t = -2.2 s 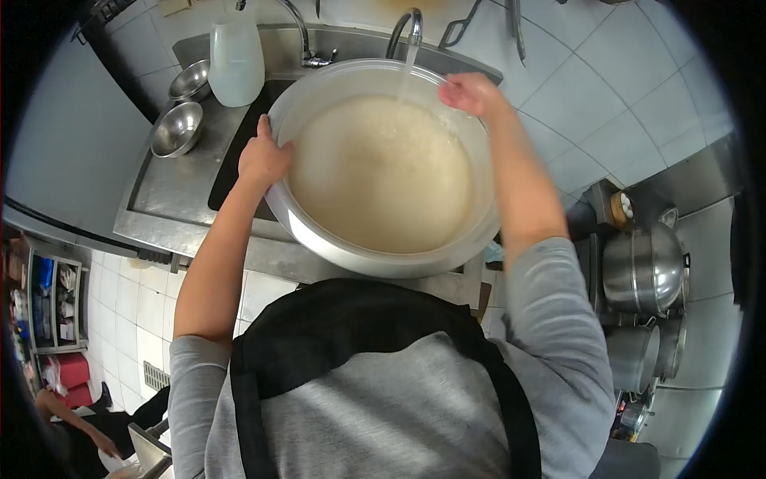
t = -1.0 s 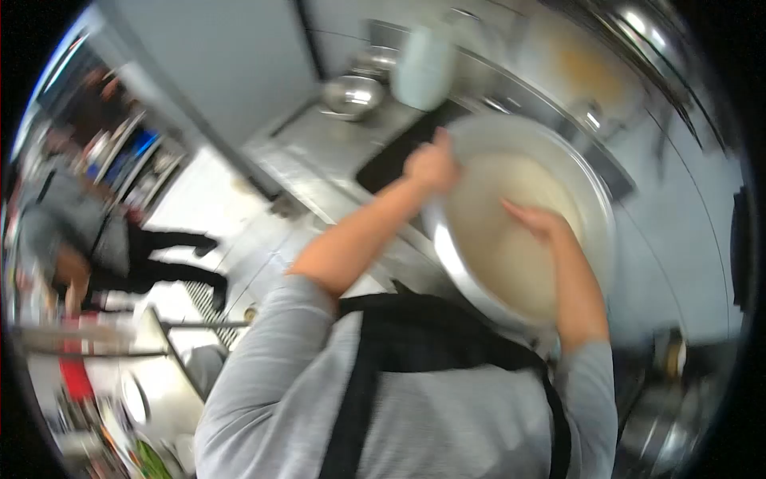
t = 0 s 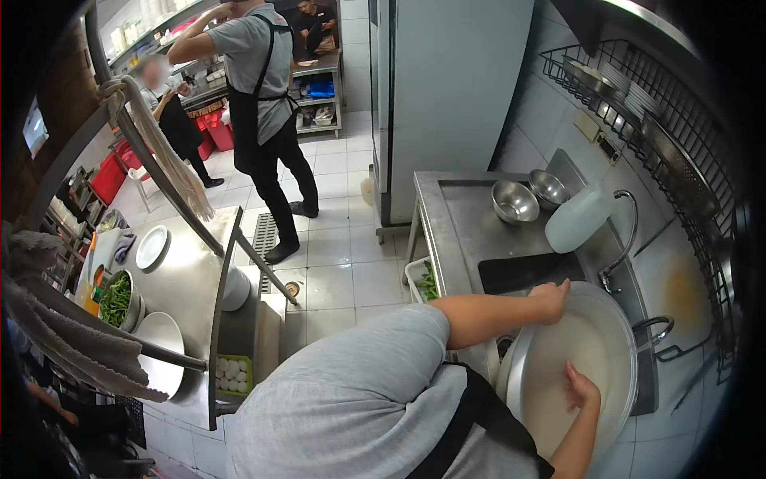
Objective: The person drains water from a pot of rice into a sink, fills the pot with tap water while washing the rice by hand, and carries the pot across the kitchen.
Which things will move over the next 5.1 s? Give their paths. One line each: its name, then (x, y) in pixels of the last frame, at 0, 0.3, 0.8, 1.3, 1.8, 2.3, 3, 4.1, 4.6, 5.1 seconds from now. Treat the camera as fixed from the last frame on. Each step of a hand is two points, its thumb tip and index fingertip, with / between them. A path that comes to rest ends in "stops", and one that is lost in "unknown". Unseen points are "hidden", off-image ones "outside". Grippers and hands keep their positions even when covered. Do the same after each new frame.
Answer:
left hand: (554, 314)/(566, 279) (552, 314)/(565, 281) (550, 314)/(563, 280) (551, 309)/(553, 288) stops

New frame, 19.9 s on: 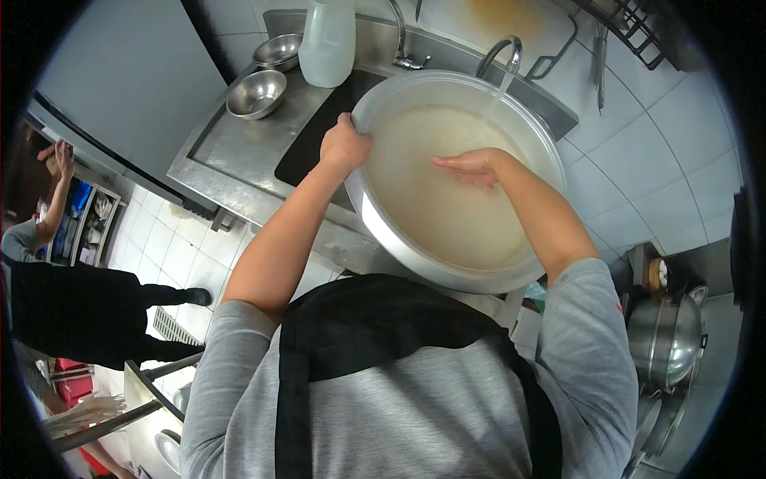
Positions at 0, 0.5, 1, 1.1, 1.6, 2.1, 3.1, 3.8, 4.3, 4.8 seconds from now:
large metal rice pot: (455, 181) (456, 181) (452, 180) (453, 176) (439, 166) (344, 183) (235, 192) (248, 192) stops
left hand: (370, 135)/(346, 117) (372, 136)/(346, 118) (368, 138)/(345, 122) (368, 140)/(346, 125) (352, 148)/(335, 124) (231, 191)/(222, 168) (159, 244)/(149, 226) stops
right hand: (433, 160)/(445, 169) (435, 161)/(448, 170) (493, 157)/(487, 145) (551, 157)/(553, 140) (557, 181)/(547, 174) (480, 154)/(479, 153) (502, 126)/(493, 125) (495, 86)/(498, 88) (413, 133)/(412, 144) (407, 146)/(403, 151)

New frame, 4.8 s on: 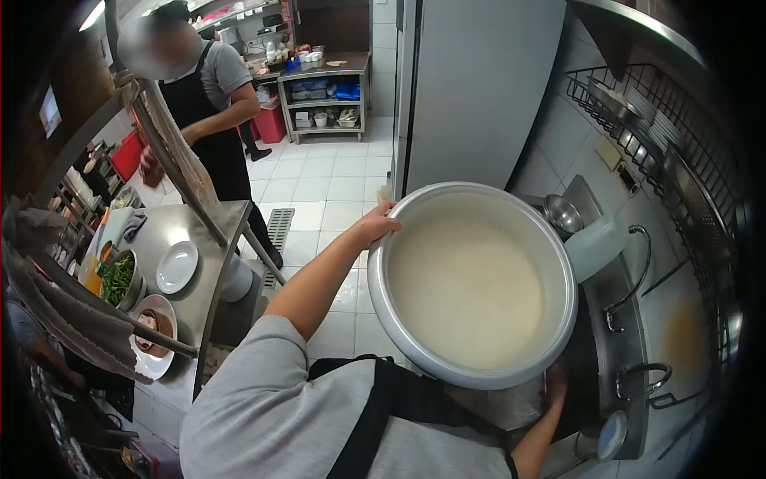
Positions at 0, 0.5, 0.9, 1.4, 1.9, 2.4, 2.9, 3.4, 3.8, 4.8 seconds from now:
large metal rice pot: (473, 285) (449, 265) (379, 212) (325, 156) (309, 117) (299, 94) (310, 75) (316, 65) (328, 59) (319, 55)
left hand: (400, 228)/(402, 209) (382, 215)/(386, 199) (317, 179)/(323, 166) (270, 149)/(272, 141) (262, 118)/(261, 115) (264, 93)/(264, 90) (280, 75)/(280, 74) (293, 62)/(294, 60) (306, 57)/(307, 56) (305, 53)/(307, 51)
right hand: (554, 369)/(547, 369) (554, 298)/(547, 293) (475, 249)/(481, 235) (399, 159)/(402, 153) (368, 110)/(368, 106) (347, 89)/(348, 86) (349, 71)/(350, 69) (350, 65)/(352, 64) (357, 56)/(359, 55) (340, 54)/(342, 54)

